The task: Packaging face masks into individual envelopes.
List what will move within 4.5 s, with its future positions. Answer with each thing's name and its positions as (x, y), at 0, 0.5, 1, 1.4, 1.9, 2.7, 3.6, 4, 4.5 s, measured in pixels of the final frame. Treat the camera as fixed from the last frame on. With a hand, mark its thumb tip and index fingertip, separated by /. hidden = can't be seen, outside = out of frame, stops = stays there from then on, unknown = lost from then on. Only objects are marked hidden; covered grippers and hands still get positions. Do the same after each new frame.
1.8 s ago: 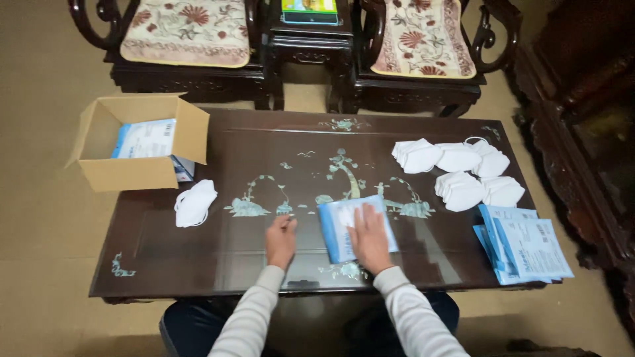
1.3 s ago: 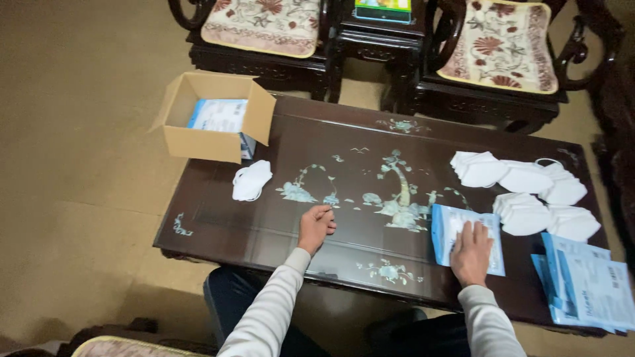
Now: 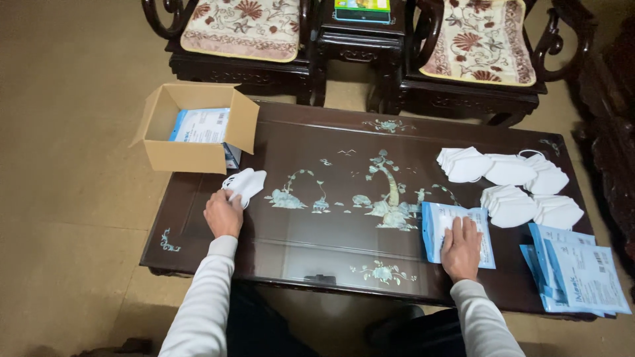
blue and white mask pouch: (458, 235) (458, 235) (457, 233) (457, 233) (457, 233) (457, 233) (457, 234) (401, 220) (371, 222)
white folded face mask: (245, 185) (356, 212) (357, 209) (353, 207) (354, 206) (349, 220) (352, 222) (367, 229) (347, 226)
left hand: (240, 198)/(231, 198) (344, 216)/(343, 213) (343, 214)/(344, 216) (348, 217)/(347, 218) (350, 219)/(349, 220) (349, 215)/(342, 215) (349, 217)/(346, 216) (367, 224)/(365, 224) (343, 212)/(342, 217)
right hand: (448, 229)/(456, 217) (447, 229)/(456, 217) (415, 218)/(417, 210) (359, 216)/(358, 219) (358, 220)/(358, 223) (362, 216)/(365, 213) (432, 234)/(439, 234) (389, 225)/(391, 226) (373, 220)/(384, 206)

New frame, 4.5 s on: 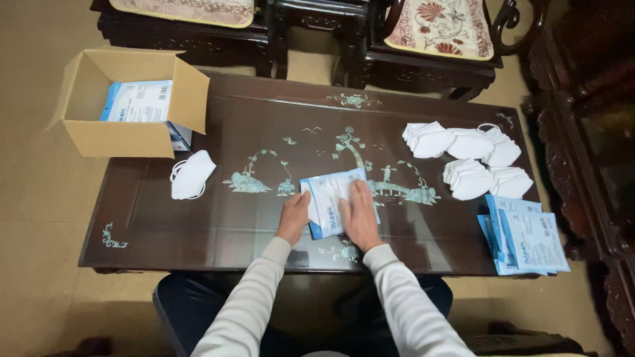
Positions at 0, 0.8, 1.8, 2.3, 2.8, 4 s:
blue and white mask pouch: (338, 202) (340, 201) (344, 202) (410, 201) stops
white folded face mask: (192, 175) (192, 175) (192, 175) (192, 175) (194, 170) (316, 186)
left hand: (309, 193)/(308, 198) (335, 202)/(327, 210) (290, 198)/(288, 194) (291, 199)/(290, 194) (196, 183)/(179, 179) (303, 197)/(303, 195)
right hand: (341, 200)/(351, 185) (341, 203)/(349, 183) (338, 204)/(349, 183) (405, 203)/(412, 188) stops

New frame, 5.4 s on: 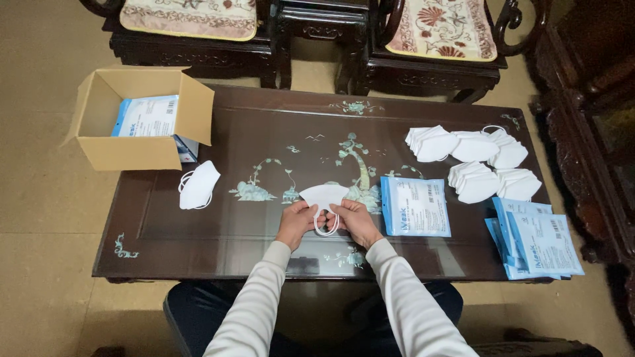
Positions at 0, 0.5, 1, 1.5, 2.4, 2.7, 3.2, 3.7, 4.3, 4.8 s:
blue and white mask pouch: (416, 206) (416, 206) (416, 206) (416, 206) (367, 209) (350, 214) (352, 211) (350, 210) (350, 209) (356, 213)
white folded face mask: (323, 196) (325, 206) (317, 208) (319, 210) (336, 215) (327, 218) hidden hidden hidden hidden
left hand: (319, 204)/(319, 205) (317, 212)/(315, 206) (318, 202)/(314, 202) (318, 202)/(315, 200) (332, 211)/(330, 212) (320, 208)/(321, 212) (349, 204)/(338, 201) (345, 207)/(335, 209) (347, 204)/(342, 206) (300, 208)/(297, 204)
right hand: (328, 206)/(327, 208) (336, 201)/(330, 204) (337, 203)/(339, 200) (384, 209)/(399, 199) (353, 215)/(354, 216) (341, 215)/(346, 210) (350, 211)/(357, 191) (349, 211)/(355, 190) (345, 211)/(351, 192) (347, 212)/(357, 193)

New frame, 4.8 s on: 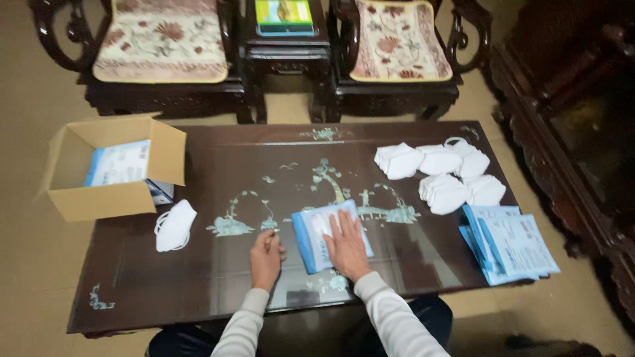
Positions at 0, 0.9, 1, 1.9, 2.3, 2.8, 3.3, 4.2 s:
blue and white mask pouch: (331, 236) (397, 231) stops
white folded face mask: (176, 225) (180, 222) (180, 221) (296, 228) (297, 227) (300, 234) (295, 238) (297, 240)
left hand: (277, 238)/(274, 234) (184, 239)/(166, 238) (184, 239)/(161, 232) (286, 234)/(288, 231) (294, 237)/(295, 237) (295, 241)/(294, 236) (292, 233)/(289, 233) (293, 236)/(292, 234)
right hand: (324, 236)/(331, 216) (391, 228)/(398, 214) (391, 228)/(398, 215) (309, 228)/(310, 219) (302, 236)/(302, 238) (307, 238)/(306, 238) (308, 235)/(312, 227) (375, 229)/(381, 230)

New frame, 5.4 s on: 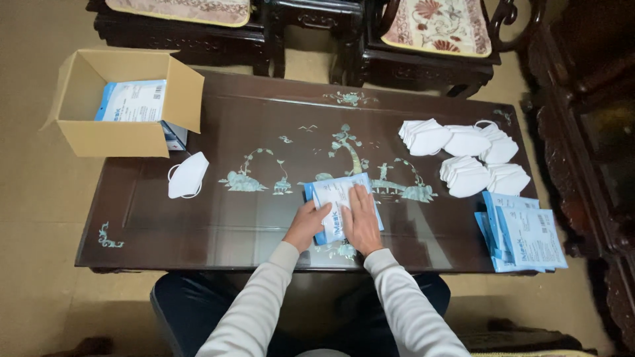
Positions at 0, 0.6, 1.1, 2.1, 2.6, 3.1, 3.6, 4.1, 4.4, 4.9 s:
blue and white mask pouch: (343, 207) (342, 206) (341, 207) (416, 205) stops
white folded face mask: (189, 175) (189, 175) (189, 175) (189, 175) (189, 173) (189, 172) (328, 195) (326, 194) (325, 194) (321, 187)
left hand: (337, 199)/(331, 201) (336, 205)/(330, 204) (335, 203)/(332, 202) (301, 205)/(299, 198) (192, 182)/(168, 177) (191, 187)/(175, 185) (319, 195)/(316, 195) (314, 194)/(314, 191) (312, 192)/(313, 189) (316, 197)/(318, 198)
right hand: (343, 208)/(350, 188) (339, 210)/(345, 189) (337, 210)/(342, 189) (412, 204)/(418, 189) (410, 201)/(419, 188) (410, 201)/(419, 188) (409, 201)/(420, 188) (398, 201)/(423, 189) (334, 198)/(337, 187) (328, 199)/(328, 200)

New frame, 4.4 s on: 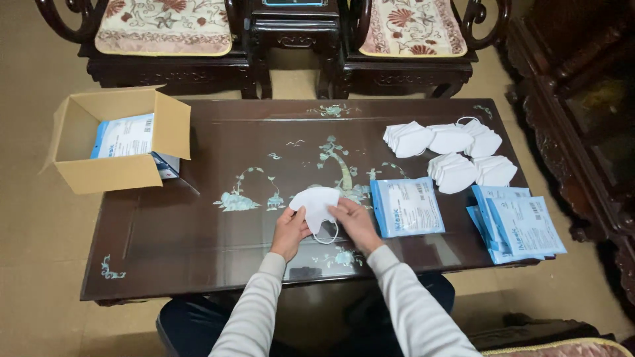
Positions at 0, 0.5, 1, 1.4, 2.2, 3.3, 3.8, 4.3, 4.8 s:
blue and white mask pouch: (407, 206) (407, 206) (407, 206) (407, 206) (405, 207) (334, 213) (335, 211) (334, 211) (337, 207)
left hand: (305, 205)/(306, 202) (309, 209)/(312, 210) (311, 215)/(313, 212) (306, 205)/(309, 205) (308, 211)/(307, 209) (326, 201)/(326, 205) (335, 213)/(327, 218) (335, 206)/(327, 205) (318, 211)/(312, 216)
right hand: (326, 208)/(328, 198) (321, 210)/(321, 211) (327, 211)/(324, 211) (326, 210)/(329, 203) (391, 208)/(393, 208) (344, 213)/(350, 194) (341, 215)/(347, 194) (340, 214)/(343, 194) (354, 209)/(364, 191)

